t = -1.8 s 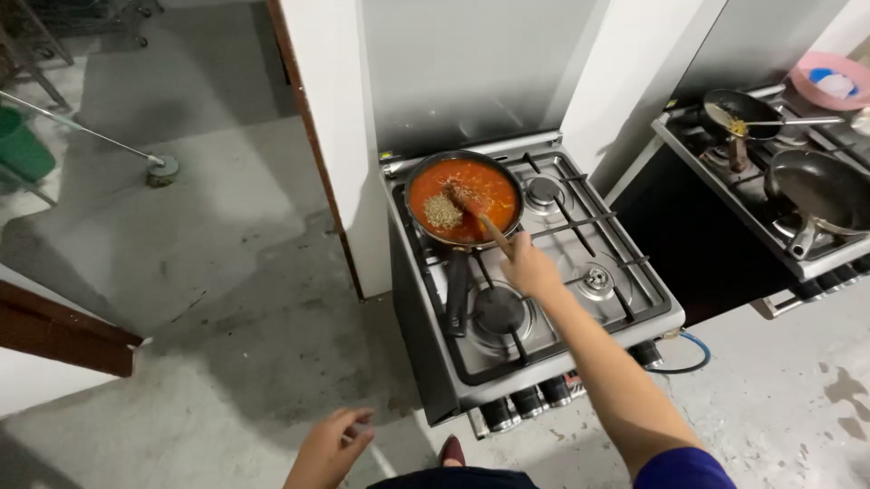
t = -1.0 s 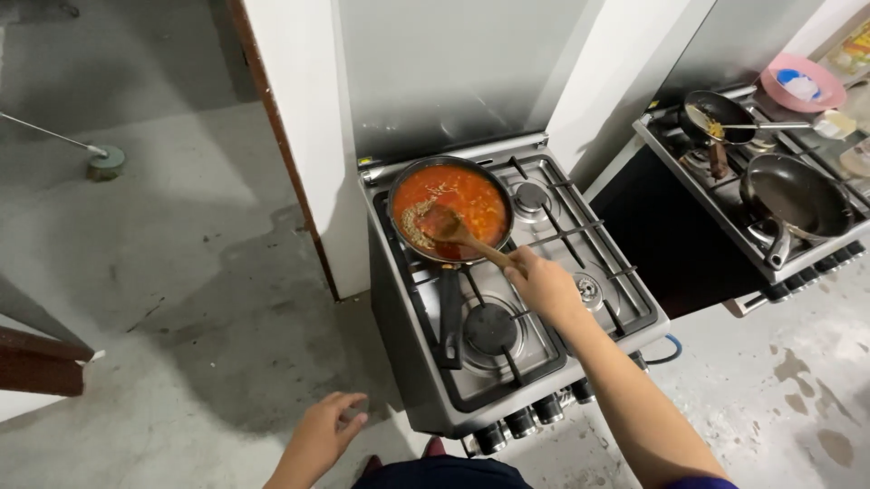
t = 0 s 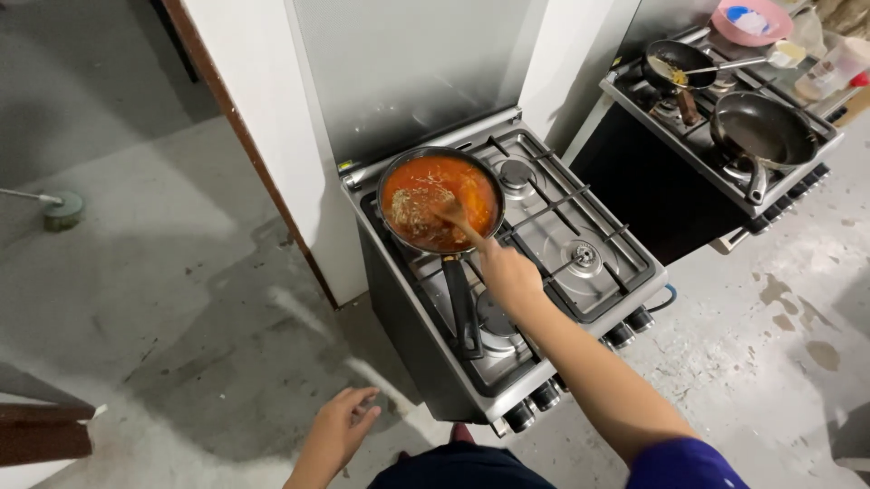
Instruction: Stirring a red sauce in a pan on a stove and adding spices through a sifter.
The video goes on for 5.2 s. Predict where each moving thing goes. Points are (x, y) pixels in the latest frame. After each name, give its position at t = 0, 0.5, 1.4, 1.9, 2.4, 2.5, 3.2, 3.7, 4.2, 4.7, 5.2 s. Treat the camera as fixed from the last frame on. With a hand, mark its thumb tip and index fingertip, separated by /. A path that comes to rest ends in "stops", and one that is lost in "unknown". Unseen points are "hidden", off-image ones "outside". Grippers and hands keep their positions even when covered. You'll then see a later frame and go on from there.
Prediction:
wooden spoon: (470, 232) (461, 243) (451, 242) (454, 238) (447, 241) (444, 239) (500, 206) (468, 238) (472, 219) (478, 227) (483, 250)
left hand: (378, 407)/(378, 393) (377, 405)/(380, 392) (375, 410)/(376, 397) (375, 411)/(376, 399) (373, 412)/(376, 399) (374, 414)/(376, 399) (364, 414)/(367, 402) (363, 417)/(363, 404) (361, 416)/(363, 405) (366, 422)/(368, 405) (399, 408)/(400, 391)
right hand: (483, 253)/(492, 248) (479, 273)/(489, 267) (469, 271)/(475, 269) (470, 265)/(475, 261) (464, 268)/(477, 263) (461, 265)/(471, 257) (519, 240)/(524, 224) (488, 260)/(495, 250) (497, 252)/(502, 238) (500, 253)/(507, 244) (589, 280)/(586, 283)

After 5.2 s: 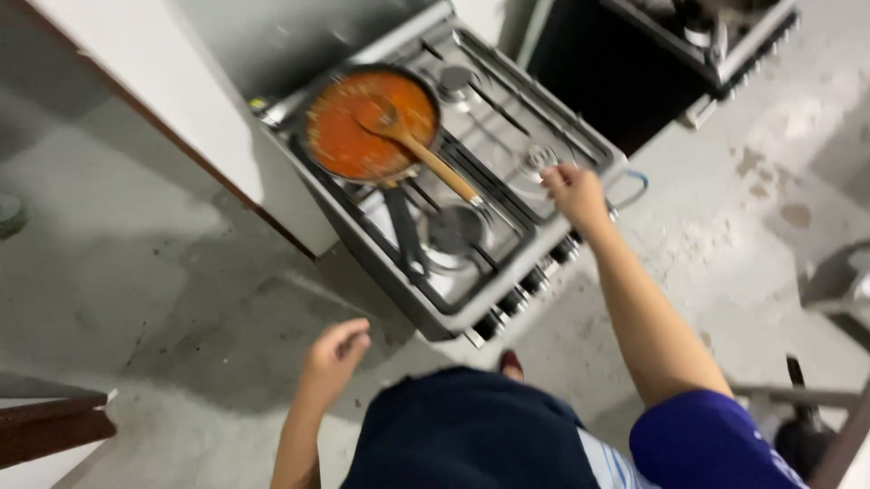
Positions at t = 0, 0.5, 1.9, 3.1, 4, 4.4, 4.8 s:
wooden spoon: (423, 153) (423, 153) (395, 135) (380, 143) (409, 144) stops
left hand: (366, 339)/(365, 323) (393, 263)/(393, 272) (389, 258)/(406, 258) (365, 303)/(375, 293) (400, 296)/(404, 289) (402, 295)/(403, 287) (410, 287)/(408, 280)
right hand: (545, 174)/(544, 179) (567, 272)/(563, 269) (424, 174)/(411, 139) (412, 166)/(377, 129) (436, 167)/(396, 130) (438, 167)/(400, 128) (431, 163)/(390, 130)

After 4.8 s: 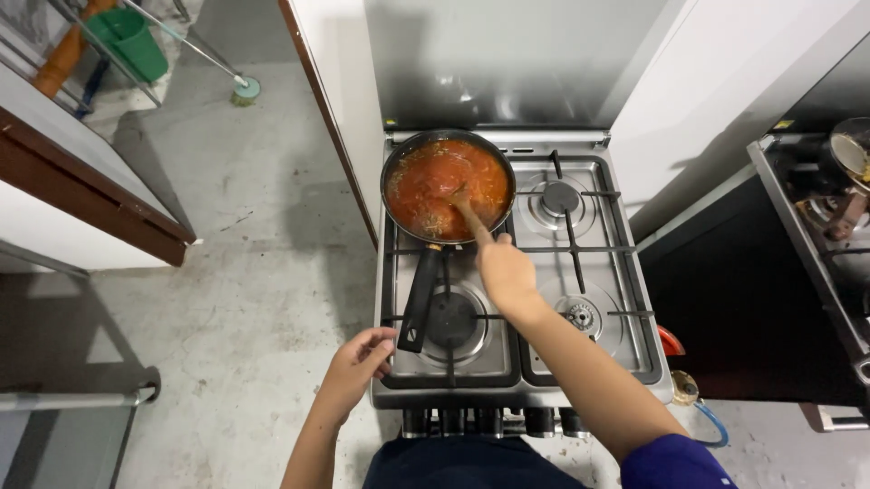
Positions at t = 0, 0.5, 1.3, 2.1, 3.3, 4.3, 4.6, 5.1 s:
wooden spoon: (476, 224) (482, 223) (473, 224) (468, 224) (487, 155) (480, 199) (523, 187) (518, 214)
left hand: (388, 343)/(396, 335) (390, 346)/(398, 339) (386, 348)/(395, 341) (378, 354)/(386, 346) (346, 361)/(356, 354) (363, 358)/(373, 351) (371, 354)/(381, 347) (370, 353)/(379, 348)
right hand: (491, 254)/(471, 204) (498, 259)/(485, 205) (489, 259)/(476, 212) (487, 256)/(475, 212) (526, 172)/(510, 154) (521, 212)/(508, 197) (562, 200)/(553, 183) (549, 225)/(549, 217)

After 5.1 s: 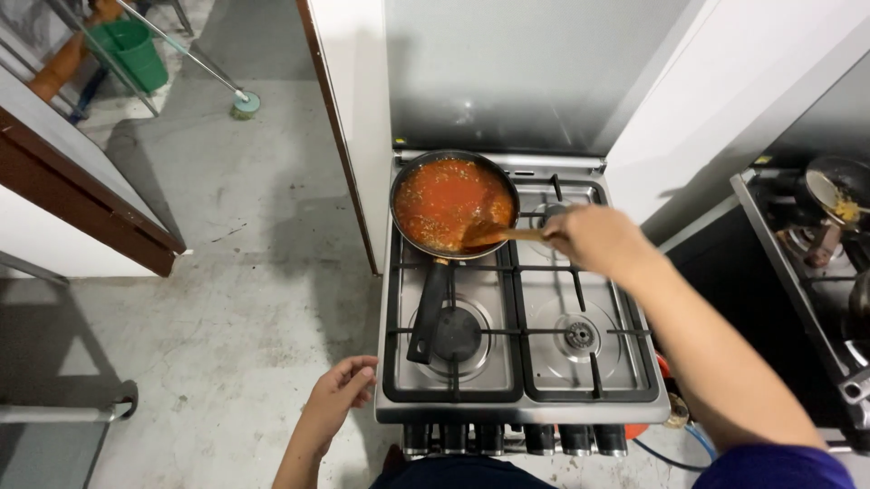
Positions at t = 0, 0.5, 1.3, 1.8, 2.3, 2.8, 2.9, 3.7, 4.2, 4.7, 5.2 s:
wooden spoon: (519, 235) (493, 254) (487, 234) (494, 232) (485, 235) (486, 242) (489, 239) (500, 246) (491, 250) (513, 253) (507, 243)
left hand: (368, 367)/(376, 363) (364, 369)/(374, 364) (350, 370)/(360, 364) (341, 370)/(351, 365) (323, 363)/(334, 359) (321, 364)/(335, 359) (329, 367)/(343, 364) (402, 367)/(409, 365) outside unknown
right hand: (550, 247)/(549, 239) (511, 285)/(510, 267) (514, 256)/(512, 249) (512, 255)/(513, 247) (503, 260)/(505, 251) (505, 265)/(505, 255) (508, 264)/(508, 255) (514, 267)/(515, 256) (507, 273)/(508, 255) (528, 270)/(528, 254) (526, 262)/(524, 243)

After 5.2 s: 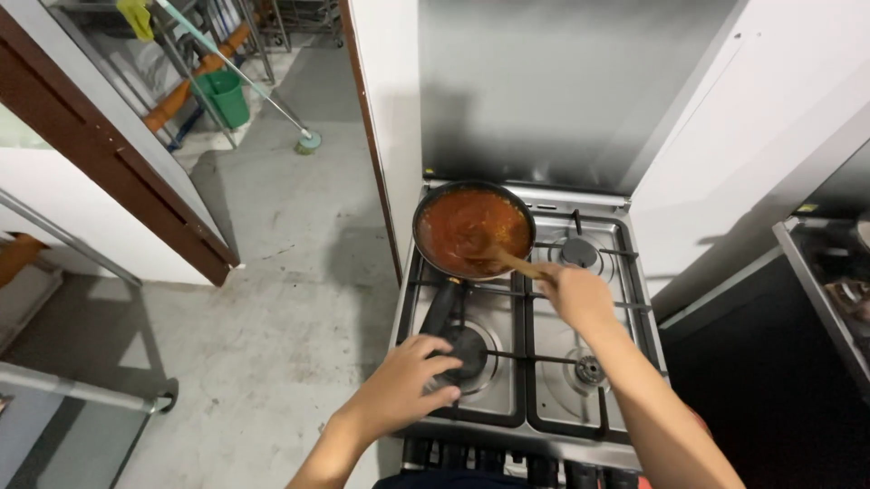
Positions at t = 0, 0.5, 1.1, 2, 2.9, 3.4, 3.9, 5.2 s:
wooden spoon: (522, 266) (551, 230) (514, 211) (496, 241) (523, 191) (555, 212) (560, 240) (495, 251)
left hand: (458, 391)/(458, 363) (439, 372)/(431, 326) (433, 371)/(431, 329) (433, 375)/(431, 331) stops
right hand: (540, 285)/(539, 268) (584, 265)/(568, 240) (557, 241)/(535, 216) (549, 248)/(526, 236) (567, 197)/(551, 188) (598, 216)/(592, 207) (593, 235)/(598, 232) (513, 276)/(512, 255)

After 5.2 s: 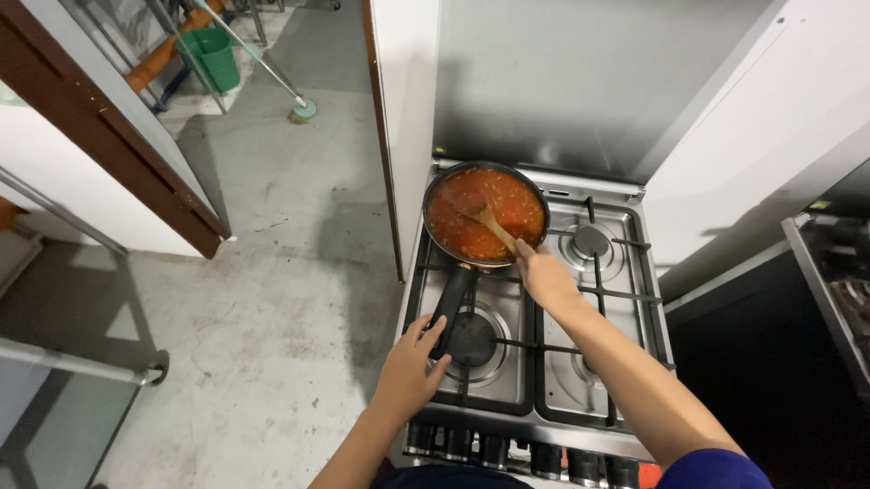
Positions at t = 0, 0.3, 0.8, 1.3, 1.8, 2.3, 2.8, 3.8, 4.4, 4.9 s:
wooden spoon: (503, 235) (520, 242) (511, 248) (499, 262) (488, 244) (505, 246) (507, 259) (500, 237) (505, 258) (494, 254)
right hand: (521, 261)/(520, 240) (533, 271)/(536, 255) (516, 281)/(513, 245) (508, 282)/(503, 249) (506, 273)/(508, 266) (513, 272)/(509, 245) (517, 285)/(518, 269) (514, 269)/(517, 253) (515, 283)/(517, 271) (511, 286)/(514, 261)

